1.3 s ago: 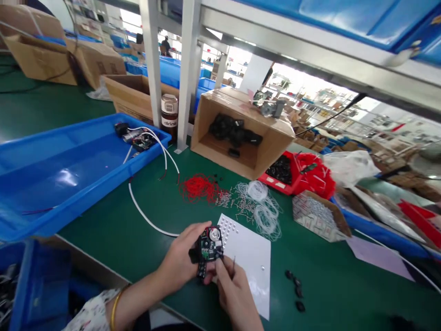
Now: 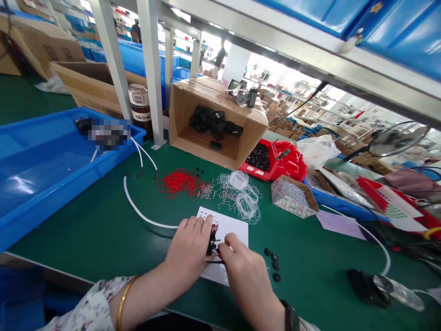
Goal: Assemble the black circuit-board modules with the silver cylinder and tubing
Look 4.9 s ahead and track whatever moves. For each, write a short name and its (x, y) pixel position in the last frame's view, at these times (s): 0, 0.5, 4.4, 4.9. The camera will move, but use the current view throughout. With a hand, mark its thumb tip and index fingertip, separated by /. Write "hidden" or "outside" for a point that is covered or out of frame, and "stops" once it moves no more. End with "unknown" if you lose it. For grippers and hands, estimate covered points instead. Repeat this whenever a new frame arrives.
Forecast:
black circuit-board module with silver cylinder and white cable: (211, 240) (202, 244) (195, 237) (182, 234)
metal tweezers: (215, 262) (216, 262) (214, 224) (168, 165)
left hand: (209, 246)/(212, 221) (201, 252)/(204, 228) (200, 253)/(193, 223) (187, 248)/(180, 225)
right hand: (226, 252)/(220, 256) (210, 264)/(205, 264) (205, 235)/(208, 232) (170, 169)/(165, 170)

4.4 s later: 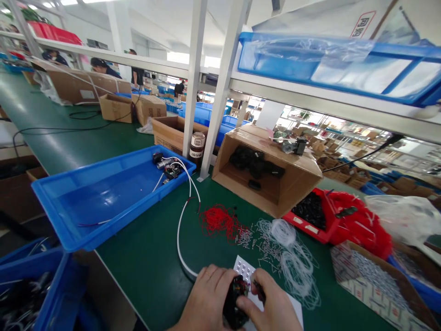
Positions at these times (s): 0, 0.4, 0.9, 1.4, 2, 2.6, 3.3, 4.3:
black circuit-board module with silver cylinder and white cable: (236, 299) (221, 288) (219, 287) (216, 286) (214, 285) (213, 279) (218, 287) (241, 295)
metal tweezers: (259, 290) (213, 202) (219, 188) (252, 175) (239, 209) (269, 211) (282, 285) outside
thin red sealing ring: hidden hidden hidden hidden hidden hidden (257, 293) (224, 322)
left hand: (241, 326)/(236, 279) (226, 311)/(219, 275) unknown
right hand: (247, 301)/(252, 299) (214, 206)/(210, 206) (213, 193)/(214, 197) (240, 181)/(240, 185) (238, 207)/(239, 212) (257, 215)/(258, 219) (278, 296)/(278, 295) outside

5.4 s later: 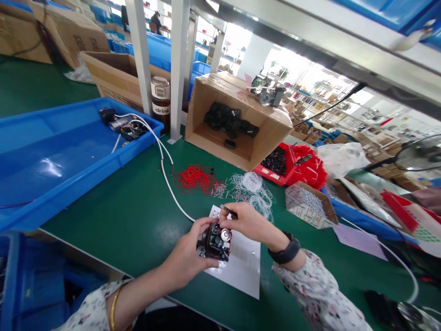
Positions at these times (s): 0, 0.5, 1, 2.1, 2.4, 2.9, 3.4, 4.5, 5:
metal tweezers: (230, 211) (223, 216) (215, 216) (246, 255) (246, 251) (242, 250) (246, 254) (247, 254) (280, 257)
thin red sealing ring: (221, 227) (221, 233) (221, 234) (224, 238) (222, 238) (222, 236) (222, 238) (223, 240) (224, 241)
left hand: (218, 263)/(214, 223) (216, 262)/(210, 232) (216, 261)/(213, 224) (215, 229)/(219, 227) (208, 247)/(213, 217) (211, 255)/(211, 215) (206, 256)/(214, 216) (208, 254)/(216, 219) (209, 247)/(218, 217)
right hand: (222, 224)/(224, 227) (220, 222)/(220, 227) (219, 220)/(223, 225) (233, 249)/(224, 241) (230, 250)/(221, 239) (224, 253)/(221, 238) (225, 260)/(223, 239) (226, 260)/(223, 241) (289, 235)/(263, 247)

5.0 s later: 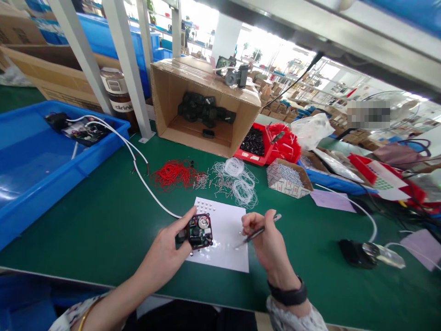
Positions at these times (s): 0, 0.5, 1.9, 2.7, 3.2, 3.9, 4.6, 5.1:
black circuit-board module with silver cylinder and white cable: (199, 232) (202, 230) (198, 233) (200, 236) (199, 235) (199, 235) (200, 228) (196, 206)
metal tweezers: (258, 232) (241, 216) (240, 216) (241, 238) (239, 240) (239, 238) (255, 219) (205, 128)
thin red sealing ring: (205, 230) (206, 226) (203, 229) (204, 231) (203, 230) (202, 230) (205, 225) (200, 203)
small round silver sticker: hidden hidden (216, 206) (200, 237) (197, 237) (196, 236) hidden hidden
left hand: (189, 239)/(197, 208) (201, 244)/(201, 214) (201, 250)/(198, 216) (201, 256)/(200, 221) (201, 255)/(201, 220) (201, 252)/(194, 225) (199, 245)/(203, 230) unknown
right hand: (264, 209)/(243, 226) (231, 208)/(230, 211) (234, 212)/(235, 213) (228, 234)/(226, 236) (226, 237)/(222, 237) (224, 235)/(221, 235) (253, 220)/(252, 215) (208, 135)/(205, 131)

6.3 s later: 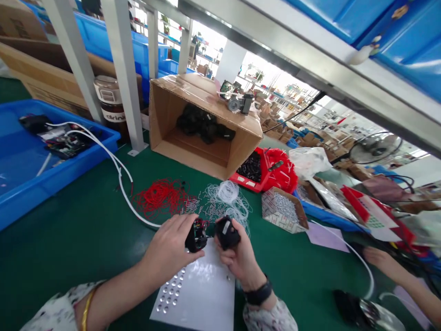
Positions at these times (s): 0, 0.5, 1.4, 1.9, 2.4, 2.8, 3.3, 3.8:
black circuit-board module with silver cylinder and white cable: (197, 235) (201, 238) (171, 260) (174, 263) (196, 253) (199, 264) stops
metal tweezers: hidden hidden (203, 263) (208, 262) (211, 235) (213, 219) (214, 205) hidden
black plastic cover: (227, 233) (209, 234) (179, 253) (181, 256) (193, 268) (197, 278) (187, 265) hidden
left hand: (197, 250)/(198, 219) (204, 249)/(203, 220) (178, 238)/(182, 239) (176, 245)/(184, 241) (178, 272)/(185, 266) (175, 284)/(186, 276) (179, 227)/(184, 226) (207, 229)/(214, 217)
right hand: (233, 220)/(218, 227) (210, 230)/(205, 223) (182, 265)/(187, 248) (182, 272)/(188, 246) (202, 272)/(196, 259) (207, 218)/(206, 205) (217, 208)/(213, 211) (212, 225)/(212, 219)

